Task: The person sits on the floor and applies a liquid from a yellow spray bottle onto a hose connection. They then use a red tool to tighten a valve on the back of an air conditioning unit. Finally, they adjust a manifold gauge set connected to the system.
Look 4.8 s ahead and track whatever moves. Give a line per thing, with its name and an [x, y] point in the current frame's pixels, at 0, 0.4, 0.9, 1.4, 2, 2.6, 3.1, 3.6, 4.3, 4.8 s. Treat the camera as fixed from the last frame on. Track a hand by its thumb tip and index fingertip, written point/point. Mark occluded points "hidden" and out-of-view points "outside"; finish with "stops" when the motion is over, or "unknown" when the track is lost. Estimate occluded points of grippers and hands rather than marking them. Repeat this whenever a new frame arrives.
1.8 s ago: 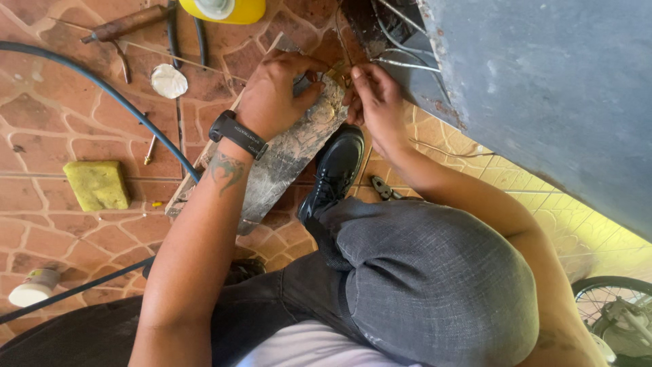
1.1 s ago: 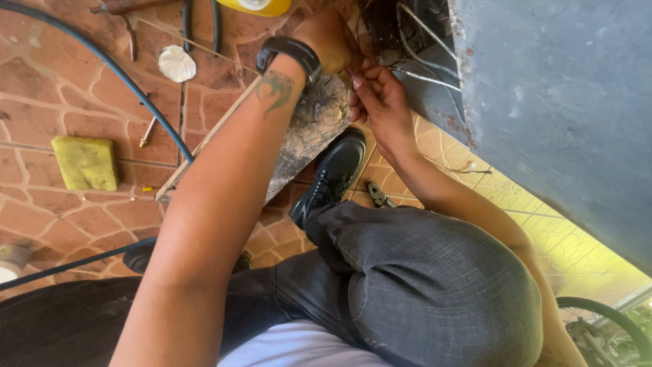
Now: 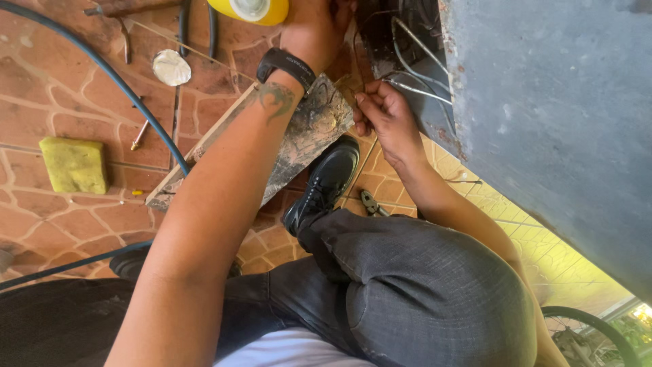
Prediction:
left hand: [348, 4]/[339, 1] [366, 4]/outside [369, 17]/[364, 8] [342, 36]/[334, 18] [345, 23]/[350, 18] [372, 15]/[378, 2] [373, 19]/[383, 1] [402, 21]/[414, 9] [405, 40]/[411, 10] [420, 34]/[418, 25]
right hand: [359, 97]/[358, 97] [360, 94]/[359, 94] [362, 92]/[361, 90] [362, 91]/[361, 88] [362, 92]/[359, 92] [360, 95]/[359, 95] [357, 101]/[356, 102] [358, 99]/[355, 98] [370, 91]/[366, 92] [374, 93]/[367, 83]

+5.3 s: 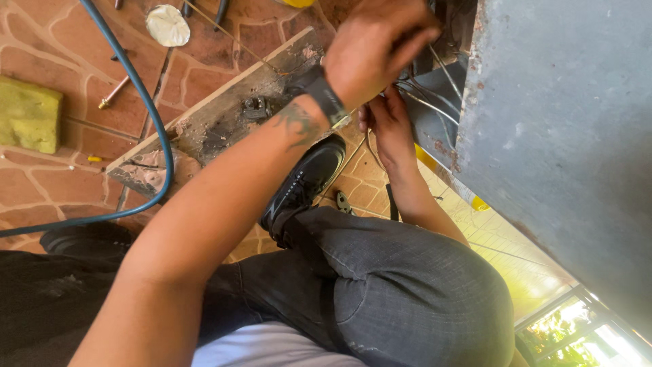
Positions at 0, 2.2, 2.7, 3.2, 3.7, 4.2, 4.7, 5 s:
thin copper tube with filter drier: hidden [363, 112] [365, 108] [367, 102] [382, 108] [355, 91] [357, 61] [358, 46]
right hand: [371, 95]/[366, 87] [375, 106]/[375, 106] [394, 117]/[385, 131] [375, 99]/[372, 106] [395, 108]/[385, 116] [368, 99]/[357, 94] [371, 67]/[362, 64] [368, 51]/[360, 61]

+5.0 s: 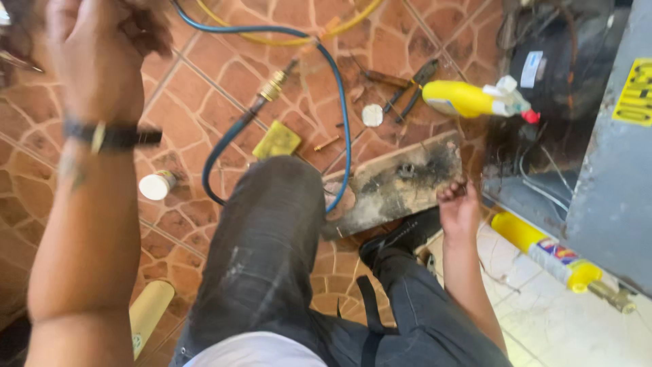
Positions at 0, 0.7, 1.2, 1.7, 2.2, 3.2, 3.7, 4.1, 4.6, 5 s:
manifold gauge set with hoses: hidden outside outside outside outside [193, 25] [202, 27] [208, 30] [193, 24] [179, 13]
thin copper tube with filter drier: [464, 177] [470, 195] [470, 193] [468, 192] [467, 188] [464, 178] [465, 179] [467, 179] [469, 173] [454, 180]
left hand: [141, 35]/[155, 33] [176, 5]/[201, 18] [182, 0]/[202, 2] outside/[201, 4] [194, 2]/[202, 1] [211, 86]/[218, 66] [222, 89]/[226, 70] [226, 93]/[238, 64] [215, 87]/[223, 56] [199, 87]/[209, 53]
right hand: [470, 182]/[463, 187] [472, 198]/[466, 203] [474, 197]/[467, 202] [473, 196]/[466, 202] [473, 193]/[466, 198] [472, 182]/[463, 187] [474, 182]/[463, 187] [475, 182]/[466, 187] [473, 176]/[463, 180] [488, 190]/[477, 184]

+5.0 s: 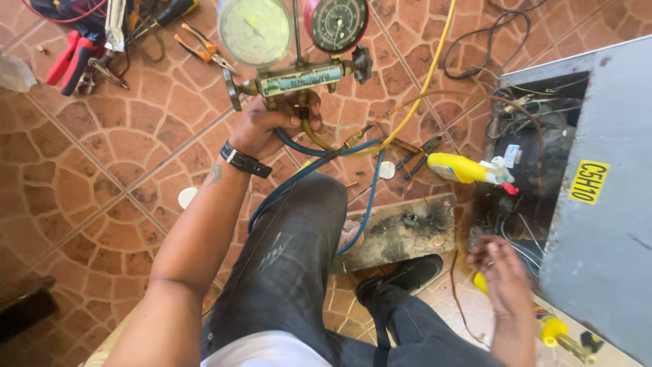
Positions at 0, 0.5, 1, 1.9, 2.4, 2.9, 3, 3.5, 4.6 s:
manifold gauge set with hoses: [300, 65] [308, 79] [296, 80] [295, 79] [297, 76] [299, 79] [299, 75] [299, 76] [301, 85]
left hand: [294, 123]/[312, 98] [296, 145]/[319, 101] [290, 138]/[309, 104] [288, 138]/[305, 89] [292, 139]/[301, 69] [292, 140]/[304, 71] [293, 140]/[303, 71] [294, 140]/[303, 72] [296, 145]/[311, 104]
right hand: [490, 248]/[481, 240] [402, 142]/[448, 73] [364, 94]/[368, 53] [363, 100]/[379, 68] [287, 161]/[286, 89] [283, 160]/[284, 86] [284, 159]/[285, 85] [285, 160]/[285, 86] [286, 173]/[279, 92]

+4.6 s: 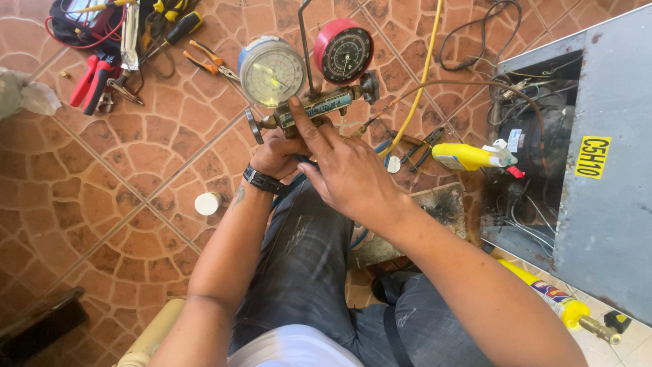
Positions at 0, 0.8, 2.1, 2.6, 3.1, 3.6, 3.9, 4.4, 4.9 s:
manifold gauge set with hoses: [312, 93] [312, 92] [294, 71] [299, 75] [297, 84] [293, 88] [297, 94] [291, 88] [280, 95]
left hand: [309, 149]/[322, 110] [311, 145]/[315, 89] [296, 111]/[295, 85] [301, 104]/[305, 92] [299, 113]/[303, 102] [291, 111]/[300, 104] [294, 116]/[300, 114] [294, 120]/[302, 120] [229, 124]/[207, 107]
right hand: [303, 171]/[297, 95] [303, 169]/[301, 94] [472, 263]/[494, 210] [467, 271]/[478, 226] [473, 269]/[481, 223] [469, 276]/[475, 231] [465, 270]/[474, 222] [458, 269]/[464, 223] [473, 276]/[482, 233]

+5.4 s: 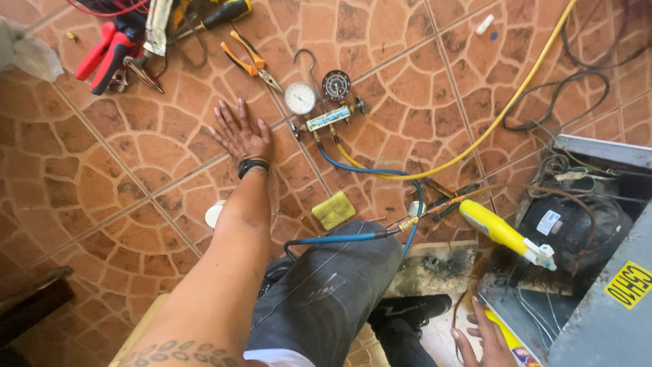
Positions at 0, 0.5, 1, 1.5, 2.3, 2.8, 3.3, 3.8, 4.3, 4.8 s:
right hand: [455, 331]/[479, 303] [450, 332]/[469, 302] [445, 317]/[456, 300] [340, 118]/[357, 83] [318, 112]/[344, 61] [328, 102]/[353, 62] [425, 46]/[436, 49] [530, 219]/[535, 226] [504, 339]/[514, 334] [486, 336]/[501, 319]

